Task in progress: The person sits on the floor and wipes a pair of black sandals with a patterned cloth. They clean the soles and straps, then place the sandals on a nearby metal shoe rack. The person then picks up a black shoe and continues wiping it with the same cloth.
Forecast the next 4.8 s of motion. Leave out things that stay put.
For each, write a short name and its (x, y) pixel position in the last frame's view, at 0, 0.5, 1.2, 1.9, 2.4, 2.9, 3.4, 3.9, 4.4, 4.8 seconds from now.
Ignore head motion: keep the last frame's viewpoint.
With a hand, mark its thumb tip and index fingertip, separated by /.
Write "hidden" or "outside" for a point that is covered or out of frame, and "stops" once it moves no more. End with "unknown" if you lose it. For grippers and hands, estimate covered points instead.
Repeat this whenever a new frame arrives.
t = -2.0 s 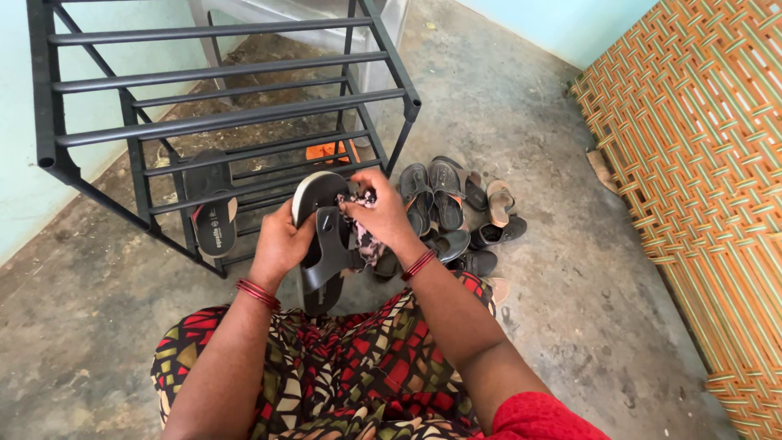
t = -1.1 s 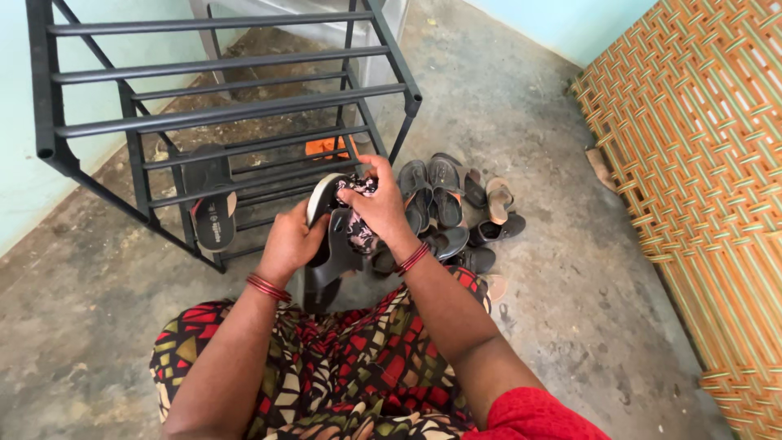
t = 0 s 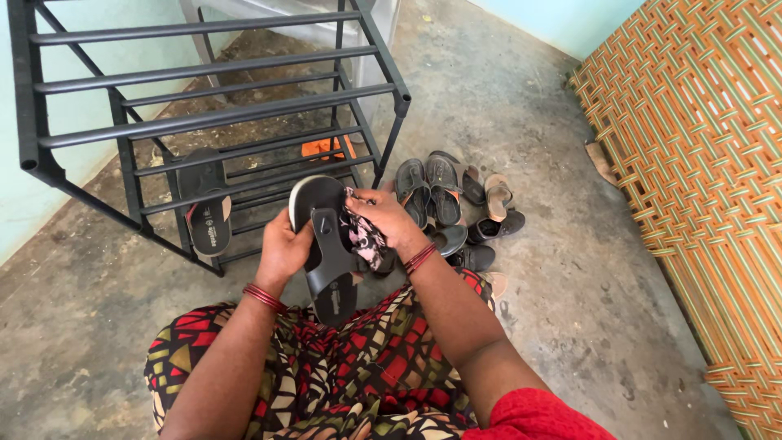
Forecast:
black thong sandal with white sole: (325, 249) (327, 256) (316, 223) (313, 206) (305, 204) (292, 204) (271, 190) (252, 205) (305, 221) (299, 218)
pink and black patterned cloth: (365, 236) (350, 218) (352, 220) (301, 207) (313, 216) (353, 188) (305, 242) (339, 218) (341, 203) (338, 216)
left hand: (315, 218)/(314, 207) (323, 225)/(318, 215) (290, 210)/(332, 212) (310, 213)/(330, 190) (294, 201)/(315, 190) (257, 191)/(303, 177) (235, 186)/(278, 167) (191, 185)/(266, 167) (266, 189)/(315, 190) (256, 188)/(311, 187)
right hand: (350, 200)/(342, 196) (334, 204)/(335, 174) (329, 203)/(343, 189) (291, 229)/(308, 178) (308, 239)/(308, 216) (377, 191)/(379, 164) (291, 260)/(286, 223) (344, 226)/(335, 203) (332, 195)/(328, 177) (329, 218)/(325, 206)

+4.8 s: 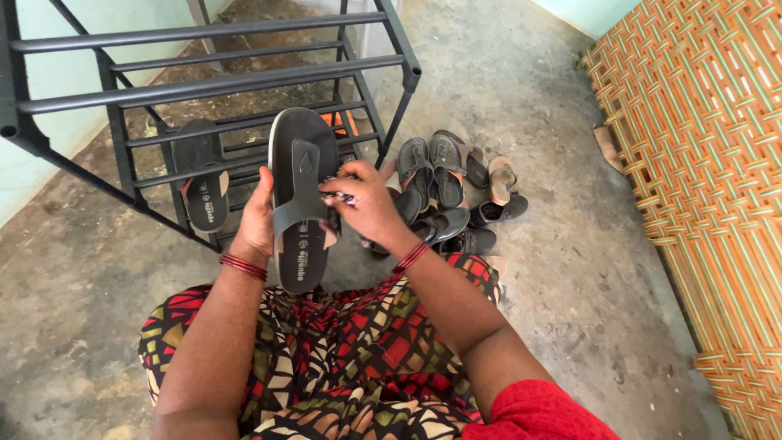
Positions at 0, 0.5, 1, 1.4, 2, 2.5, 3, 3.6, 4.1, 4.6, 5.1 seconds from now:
black thong sandal with white sole: (301, 199) (269, 172) (274, 179) (291, 176) (270, 159) (305, 180) (301, 185) (322, 197) (309, 184) (334, 189) (307, 222)
pink and black patterned cloth: (341, 198) (321, 202) (315, 198) (331, 216) (354, 242) (344, 172) (337, 194) (358, 172) (335, 253) (361, 269) (374, 279)
left hand: (256, 166)/(314, 167) (221, 157)/(261, 137) (227, 165)/(269, 144) (249, 167)/(286, 149) (226, 161)/(257, 148) (279, 166)/(298, 172) (276, 168)/(298, 176) (318, 181)/(307, 186) (310, 183)/(297, 187) (290, 204)/(266, 182) (264, 181)/(280, 178)
right hand: (332, 200)/(328, 187) (309, 220)/(305, 200) (305, 219)/(304, 206) (319, 210)/(323, 200) (329, 226)/(328, 211) (353, 167)/(350, 138) (332, 214)/(330, 184) (353, 180)/(356, 152) (304, 250)/(326, 201) (341, 231)/(331, 206) (340, 273)/(324, 235)

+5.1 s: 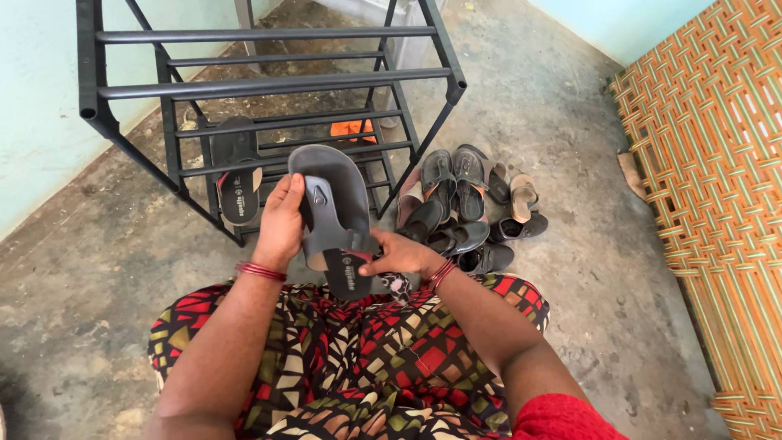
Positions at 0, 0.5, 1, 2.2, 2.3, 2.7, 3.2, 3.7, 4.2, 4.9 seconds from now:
black thong sandal with white sole: (334, 221) (347, 238) (349, 241) (349, 235) (345, 233) (347, 240) (348, 242) (346, 236) (338, 220) (345, 236)
pink and black patterned cloth: (393, 284) (367, 174) (385, 171) (365, 160) (381, 168) (377, 163) (377, 160) (381, 172) (370, 205) (389, 170)
left hand: (297, 177)/(312, 175) (339, 189)/(337, 183) (349, 187)/(342, 182) (346, 184)/(337, 180) (343, 182)/(334, 178) (349, 185)/(339, 184) (351, 186)/(343, 184) (343, 181)/(336, 180) (324, 169)/(319, 168) (341, 180)/(336, 178)
right hand: (361, 274)/(347, 235) (377, 202)/(367, 182) (388, 184)/(372, 165) (379, 186)/(361, 171) (385, 188)/(368, 169) (384, 189)/(362, 172) (381, 188)/(360, 173) (381, 194)/(363, 175) (382, 206)/(363, 188) (390, 191)/(367, 178)

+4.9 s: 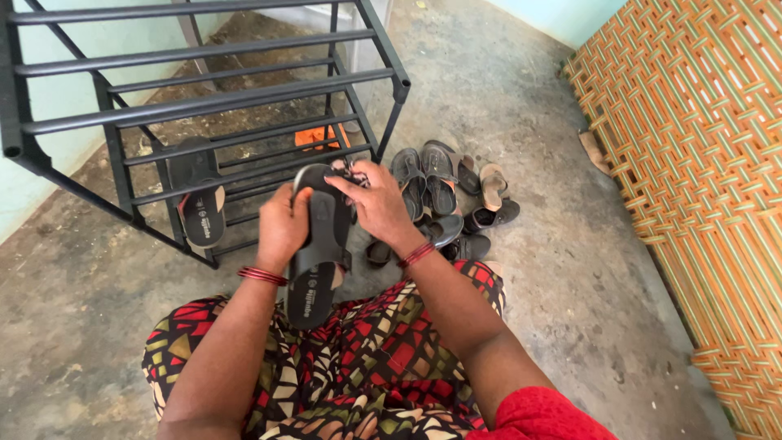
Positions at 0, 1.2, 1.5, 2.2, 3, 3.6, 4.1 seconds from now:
black thong sandal with white sole: (316, 244) (322, 255) (322, 255) (292, 227) (291, 207) (280, 197) (303, 193)
pink and black patterned cloth: (351, 175) (328, 189) (342, 192) (351, 229) (369, 262) (367, 227) (322, 207)
left hand: (305, 190)/(301, 189) (322, 203)/(313, 202) (321, 203)/(315, 202) (245, 182)/(251, 189) (203, 180)/(243, 181) (261, 199)/(283, 187) (297, 193)/(305, 197)
right hand: (355, 195)/(330, 184) (330, 202)/(320, 182) (335, 185)/(335, 170) (343, 218)/(338, 213) (336, 241)/(337, 237) (344, 216)/(347, 196) (316, 215)/(313, 205)

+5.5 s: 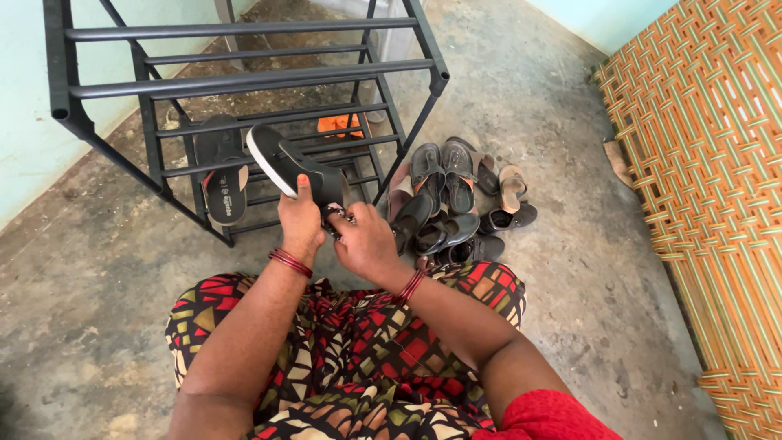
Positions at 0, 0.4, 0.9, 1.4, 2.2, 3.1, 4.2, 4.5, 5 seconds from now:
black thong sandal with white sole: (299, 175) (298, 171) (281, 170) (293, 166) (342, 176) (372, 197) (341, 216) (327, 221) (312, 209)
pink and black patterned cloth: (336, 216) (334, 215) (341, 221) (332, 212) (355, 219) (357, 186) (350, 185) (344, 182) (400, 247)
left hand: (302, 176)/(305, 174) (308, 178)/(307, 174) (284, 169)/(285, 162) (296, 173)/(297, 166) (321, 176)/(330, 172) (333, 188)/(337, 170) (337, 193)/(345, 176) (337, 199)/(344, 179) (308, 197)/(319, 179)
right hand: (339, 240)/(330, 218) (334, 231)/(326, 209) (350, 237)/(338, 218) (336, 232)/(326, 215) (336, 222)/(350, 207) (366, 188)/(364, 177) (344, 206)/(341, 192) (349, 198)/(345, 188) (367, 235)/(371, 222)

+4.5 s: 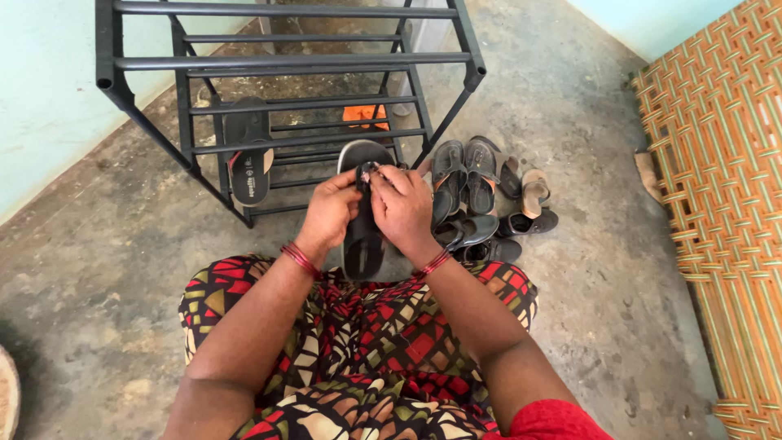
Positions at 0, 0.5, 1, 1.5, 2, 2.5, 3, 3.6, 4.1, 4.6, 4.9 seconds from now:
black thong sandal with white sole: (364, 209) (350, 200) (313, 183) (296, 87) (294, 75) (413, 71) stops
pink and black patterned cloth: (369, 174) (417, 244) (395, 246) (342, 183) (337, 183) (373, 210) (334, 187) (354, 221) (401, 225) (410, 230) (408, 221)
black thong sandal with white sole: (248, 152) (248, 152) (248, 152) (248, 152) (248, 152) (248, 152) (339, 131) (373, 71) stops
left hand: (359, 191)/(368, 172) (330, 186)/(342, 169) (322, 188)/(302, 179) (329, 182)/(314, 170) (337, 174)/(323, 161) (347, 172)/(330, 160) (346, 183)/(338, 172) (336, 172)/(320, 161) (340, 174)/(337, 170) (352, 177)/(347, 175) (359, 175)/(355, 171)
right hand: (372, 190)/(369, 180) (386, 230)/(390, 216) (365, 226)/(373, 229) (319, 151)/(327, 159) (309, 158)/(319, 152) (357, 179)/(360, 175) (316, 157)/(315, 147) (332, 198)/(334, 197) (400, 194)/(401, 194) (404, 219)/(405, 211) (407, 213)/(410, 212)

